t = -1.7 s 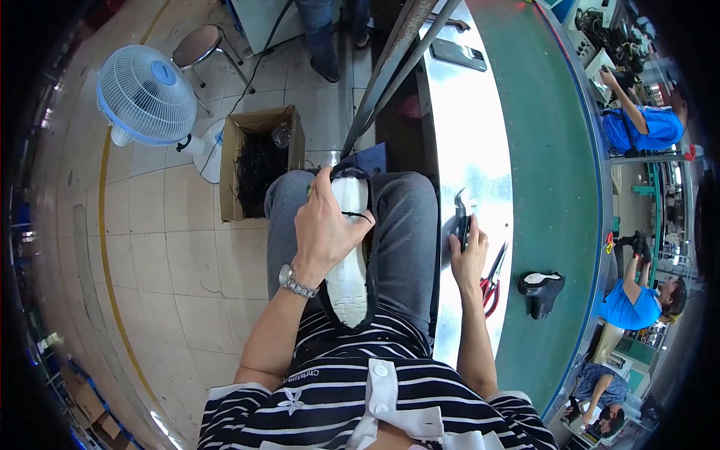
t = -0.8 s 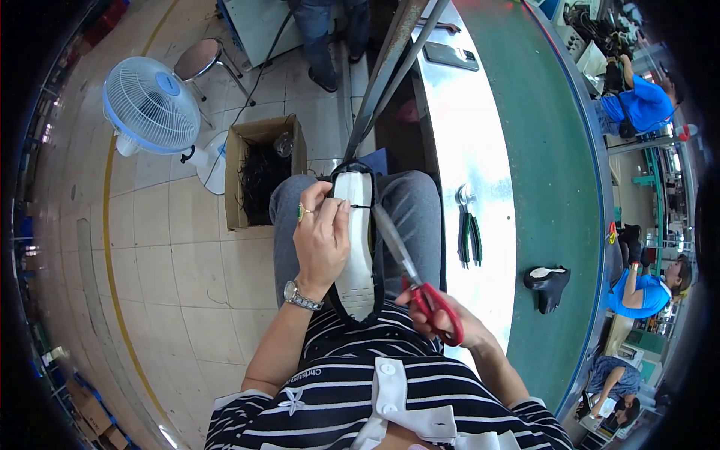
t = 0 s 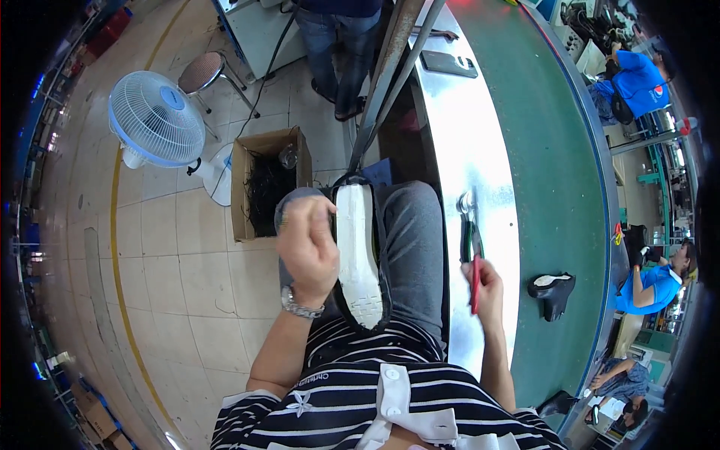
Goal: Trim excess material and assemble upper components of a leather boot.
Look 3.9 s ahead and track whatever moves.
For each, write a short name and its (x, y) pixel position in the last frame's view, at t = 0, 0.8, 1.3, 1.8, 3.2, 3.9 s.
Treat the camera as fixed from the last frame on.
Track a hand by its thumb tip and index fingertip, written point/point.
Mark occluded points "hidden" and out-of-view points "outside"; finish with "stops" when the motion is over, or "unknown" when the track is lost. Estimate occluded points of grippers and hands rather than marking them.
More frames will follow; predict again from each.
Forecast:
black leather boot on a last: (360, 253) (371, 251) (412, 191) (415, 194) (405, 201) (404, 200)
green-handled lasting pliers: (467, 228) (471, 223) (495, 237) (475, 197) (492, 176) (478, 195)
red-handled scissors: (475, 268) (509, 267) stops
left hand: (315, 207)/(319, 208) (381, 243)/(382, 207) (432, 173)/(431, 163) (431, 179)/(419, 148) (412, 229)/(427, 192) (414, 225)/(427, 186)
right hand: (464, 270)/(467, 274) (463, 238)/(480, 222) (475, 245)/(473, 230) (457, 217)/(449, 189) (465, 208)/(476, 175) (463, 216)/(470, 184)

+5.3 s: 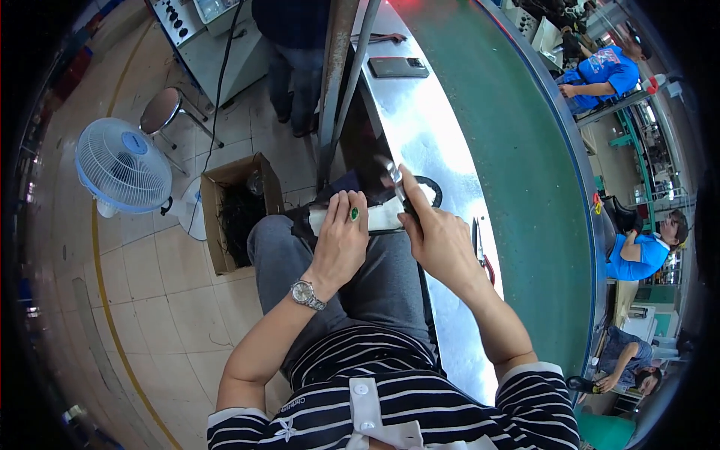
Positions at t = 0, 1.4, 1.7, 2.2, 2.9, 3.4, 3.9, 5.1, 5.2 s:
black leather boot on a last: (371, 214) (379, 202) (375, 201) (376, 201) (329, 273) (321, 277) stops
green-handled lasting pliers: (399, 191) (357, 203) (352, 204) (345, 188) (396, 271) (332, 299) (335, 305) (312, 235) (303, 236)
left hand: (360, 235)/(363, 193) (336, 238)/(336, 199) (338, 239)/(334, 201) (337, 240)/(308, 182) (331, 295)/(288, 245) (297, 300)/(295, 291) (300, 295)/(306, 269) (313, 269)/(311, 240) (312, 267)/(310, 238)
right hand: (406, 222)/(407, 172) (367, 229)/(365, 178) (362, 229)/(361, 178) (354, 225)/(357, 171) (399, 285)/(389, 247) (361, 322)/(324, 282) (365, 318)/(326, 292) (345, 243)/(302, 216) (342, 246)/(297, 219)

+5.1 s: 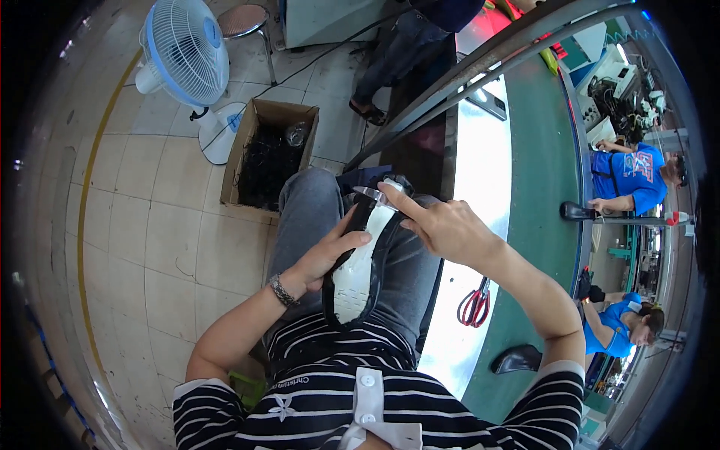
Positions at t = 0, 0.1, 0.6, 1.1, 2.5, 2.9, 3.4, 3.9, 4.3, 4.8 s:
green-handled lasting pliers: (385, 200) (379, 198) (384, 215) (372, 225) (349, 262) (345, 266) (364, 245) (357, 294) (339, 289) (328, 333)
left hand: (368, 233)/(361, 206) (368, 231)/(361, 203) (369, 236)/(362, 206) (366, 252)/(357, 211) (356, 276)/(348, 226) (356, 283)/(349, 232) (345, 270)/(346, 227) (335, 262)/(346, 238) (353, 296)/(343, 241) (357, 315)/(361, 295)
right hand: (409, 222)/(387, 179) (408, 224)/(386, 179) (397, 243)/(383, 195) (397, 255)/(380, 206) (390, 288)/(357, 244) (377, 287)/(352, 242) (395, 275)/(368, 232) (407, 299)/(352, 289) (382, 298)/(335, 280) (366, 330)/(326, 316)

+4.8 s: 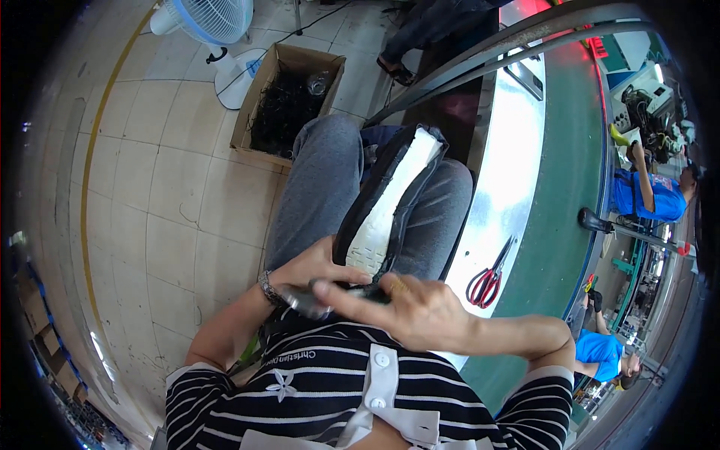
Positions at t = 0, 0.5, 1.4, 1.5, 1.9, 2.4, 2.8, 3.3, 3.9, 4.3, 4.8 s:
black leather boot on a last: (389, 205) (378, 210) (395, 142) (382, 134) (355, 159) (357, 193) (353, 178) (380, 171) (527, 263) (523, 294) (523, 294)
green-handled lasting pliers: (332, 295) (384, 199) (474, 232) (469, 238) (429, 245) (426, 249) (472, 227) (472, 266) stops
left hand: (364, 278)/(371, 257) (382, 249)/(377, 196) (388, 227)/(390, 107) (374, 221)/(374, 100) (349, 231)/(343, 122) (351, 253)/(364, 152) (348, 240)/(350, 136) (375, 195)/(383, 178) (355, 199)/(351, 160) (360, 205)/(375, 201) (358, 195)/(371, 189)
right hand: (373, 296)/(332, 275) (407, 222)/(392, 169) (493, 222)/(466, 206) (469, 239)/(458, 221) (429, 234)/(410, 250) (429, 257)/(424, 270) (469, 244)/(477, 231) (416, 284)/(428, 223) (529, 282)/(523, 280) (492, 243)/(493, 236) (375, 211)/(375, 198)

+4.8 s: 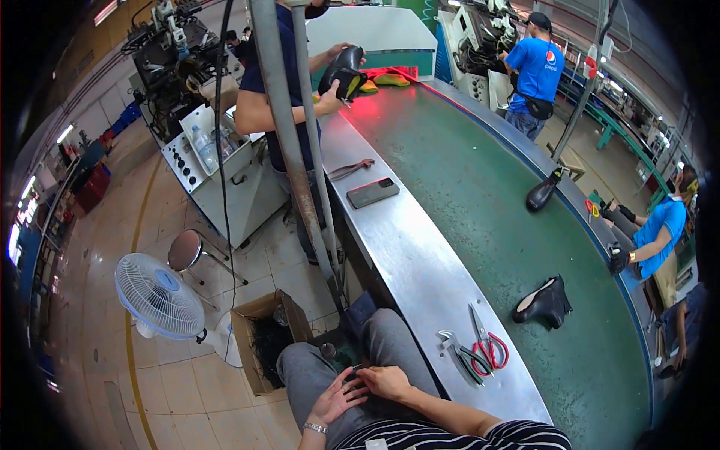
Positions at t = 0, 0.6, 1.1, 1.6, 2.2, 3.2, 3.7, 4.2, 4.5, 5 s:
black leather boot on a last: (342, 74) (342, 74) (342, 74) (342, 74) (342, 74) (342, 74) (342, 74) (342, 74) (342, 74) (439, 165)
left hand: (339, 383)/(352, 370) (338, 382)/(349, 368) (337, 382)/(350, 368) (333, 376)/(343, 365) (327, 368)/(341, 361) (319, 365)/(333, 358) unknown
right hand: (365, 381)/(360, 372) (363, 383)/(360, 374) (359, 381)/(361, 376) (352, 377)/(355, 373) (415, 373)/(405, 369) (453, 364)/(464, 357) (432, 376)/(446, 367) (382, 381)/(391, 380) (382, 354)/(379, 355) (418, 182)/(424, 174)

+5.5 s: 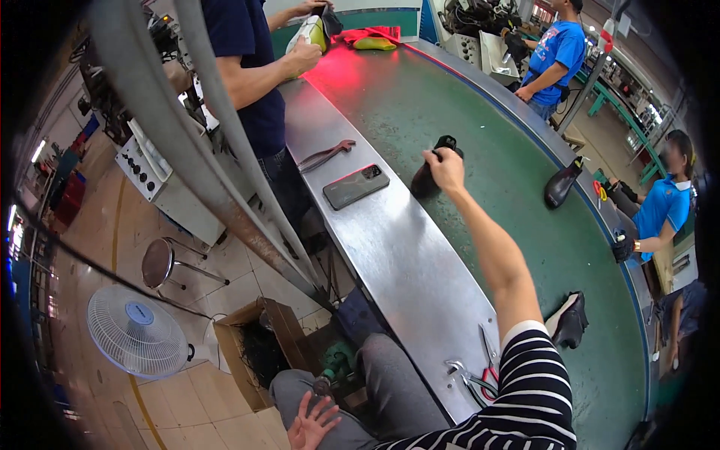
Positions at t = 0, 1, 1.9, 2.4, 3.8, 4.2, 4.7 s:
black leather boot on a last: (435, 169) (344, 429) stops
green-handled lasting pliers: (470, 381) (470, 381) (419, 408) (340, 419) (301, 409) (289, 406) (412, 350)
left hand: (295, 418)/(308, 393) outside/(323, 412) (333, 426)/(321, 401) (304, 392)/(307, 373) (305, 394)/(300, 375) stops
right hand: (425, 152)/(433, 156) (362, 392)/(357, 379) (422, 409)/(412, 387) (346, 424)/(339, 391) (343, 410)/(302, 389) (339, 408)/(292, 391) (416, 367)/(418, 333)

